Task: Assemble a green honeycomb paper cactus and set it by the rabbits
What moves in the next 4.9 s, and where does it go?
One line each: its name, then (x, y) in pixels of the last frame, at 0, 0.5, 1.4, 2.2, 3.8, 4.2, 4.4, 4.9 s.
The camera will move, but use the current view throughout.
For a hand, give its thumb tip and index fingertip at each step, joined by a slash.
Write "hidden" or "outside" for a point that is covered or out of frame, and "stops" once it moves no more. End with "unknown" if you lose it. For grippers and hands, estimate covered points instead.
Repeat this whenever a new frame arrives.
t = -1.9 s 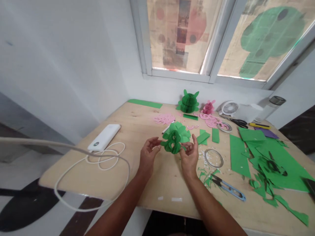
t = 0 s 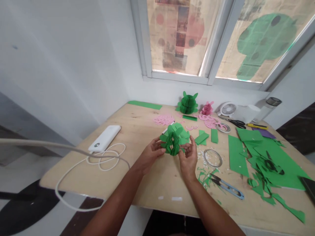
left hand: (167, 150)/(166, 138) (168, 150)/(164, 139) (168, 151)/(163, 136) (168, 149)/(163, 136) (163, 145)/(159, 137) (168, 148)/(165, 138) stops

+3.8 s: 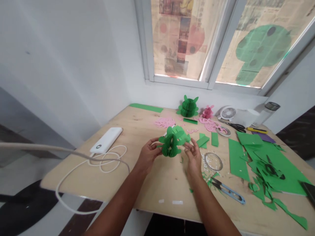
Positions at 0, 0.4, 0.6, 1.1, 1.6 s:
left hand: (165, 148)/(160, 140) (170, 151)/(166, 141) (169, 150)/(166, 140) (169, 151)/(168, 141) (171, 152)/(169, 143)

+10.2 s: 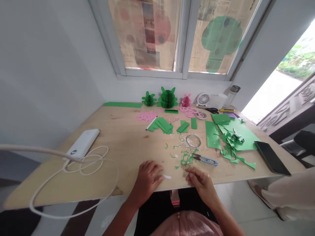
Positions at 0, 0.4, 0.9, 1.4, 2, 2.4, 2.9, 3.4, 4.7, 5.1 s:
thin white tape roll: (193, 140) (193, 140) (193, 140) (193, 140) (193, 140) (193, 140) (193, 140) (194, 140) (164, 135) (164, 135)
blue-handled thread snips: (205, 160) (205, 160) (205, 160) (205, 160) (205, 160) (203, 158) (204, 160) (212, 162) (199, 159) (211, 165)
short white paper strip: hidden (153, 181) (154, 178) (163, 171) hidden hidden hidden hidden hidden hidden
left hand: (162, 176)/(164, 171) (150, 179)/(151, 174) (154, 175)/(154, 179) (163, 173)/(166, 170) (176, 153)/(176, 154) (179, 158)/(179, 147) (192, 166)/(190, 147) (187, 152)/(191, 146) (170, 157)/(171, 146) (179, 156)/(179, 145)
right hand: (189, 173)/(184, 173) (189, 173)/(184, 173) (187, 173)/(182, 171) (187, 174)/(182, 172) (191, 173)/(185, 171) (206, 162)/(203, 154) (204, 160)/(202, 154) (213, 164)/(211, 161) (200, 160)/(197, 159) (212, 166)/(208, 164)

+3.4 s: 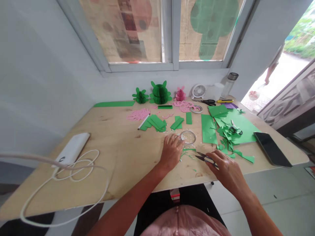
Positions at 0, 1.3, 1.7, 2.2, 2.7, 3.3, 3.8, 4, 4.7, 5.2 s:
thin white tape roll: (188, 137) (143, 139) (143, 139) (145, 138) (155, 150) (123, 139) (123, 139) (123, 139) (159, 144) (154, 143)
blue-handled thread snips: (207, 159) (192, 158) (204, 163) (202, 163) (200, 165) (202, 164) (200, 163) (200, 163) (201, 166) (200, 156)
left hand: (181, 150)/(184, 143) (162, 156)/(163, 145) (172, 155)/(172, 143) (147, 148)/(149, 149) (151, 156)/(151, 157) (142, 150)/(141, 142) (163, 152)/(160, 142) (159, 149)/(161, 142) (163, 152)/(163, 155) (148, 148)/(149, 151)
right hand: (207, 162)/(205, 158) (192, 160)/(190, 158) (204, 165)/(202, 163) (202, 166)/(200, 163) (201, 166)/(199, 163) (202, 167)/(200, 165) (200, 166)/(199, 163) (201, 166)/(199, 163) (202, 167)/(200, 166) (201, 158)/(199, 155)

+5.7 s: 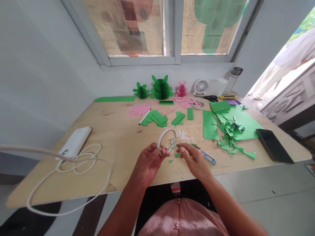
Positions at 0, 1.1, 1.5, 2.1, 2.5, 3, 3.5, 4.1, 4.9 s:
thin white tape roll: (167, 141) (158, 140) (150, 138) (137, 138) stops
left hand: (160, 151)/(160, 154) (149, 148)/(149, 150) (149, 147)/(148, 147) (169, 138)/(168, 130) (171, 137)/(172, 130) (170, 136)/(171, 132) (172, 137)/(173, 133) (174, 138)/(177, 134) (171, 129)/(173, 127)
right hand: (182, 148)/(177, 150) (178, 144)/(176, 146) (178, 145)/(178, 148) (200, 156)/(198, 150) (200, 158)/(201, 151) (202, 159)/(202, 152) (203, 158)/(201, 152) (206, 157)/(205, 151) (206, 158)/(206, 151)

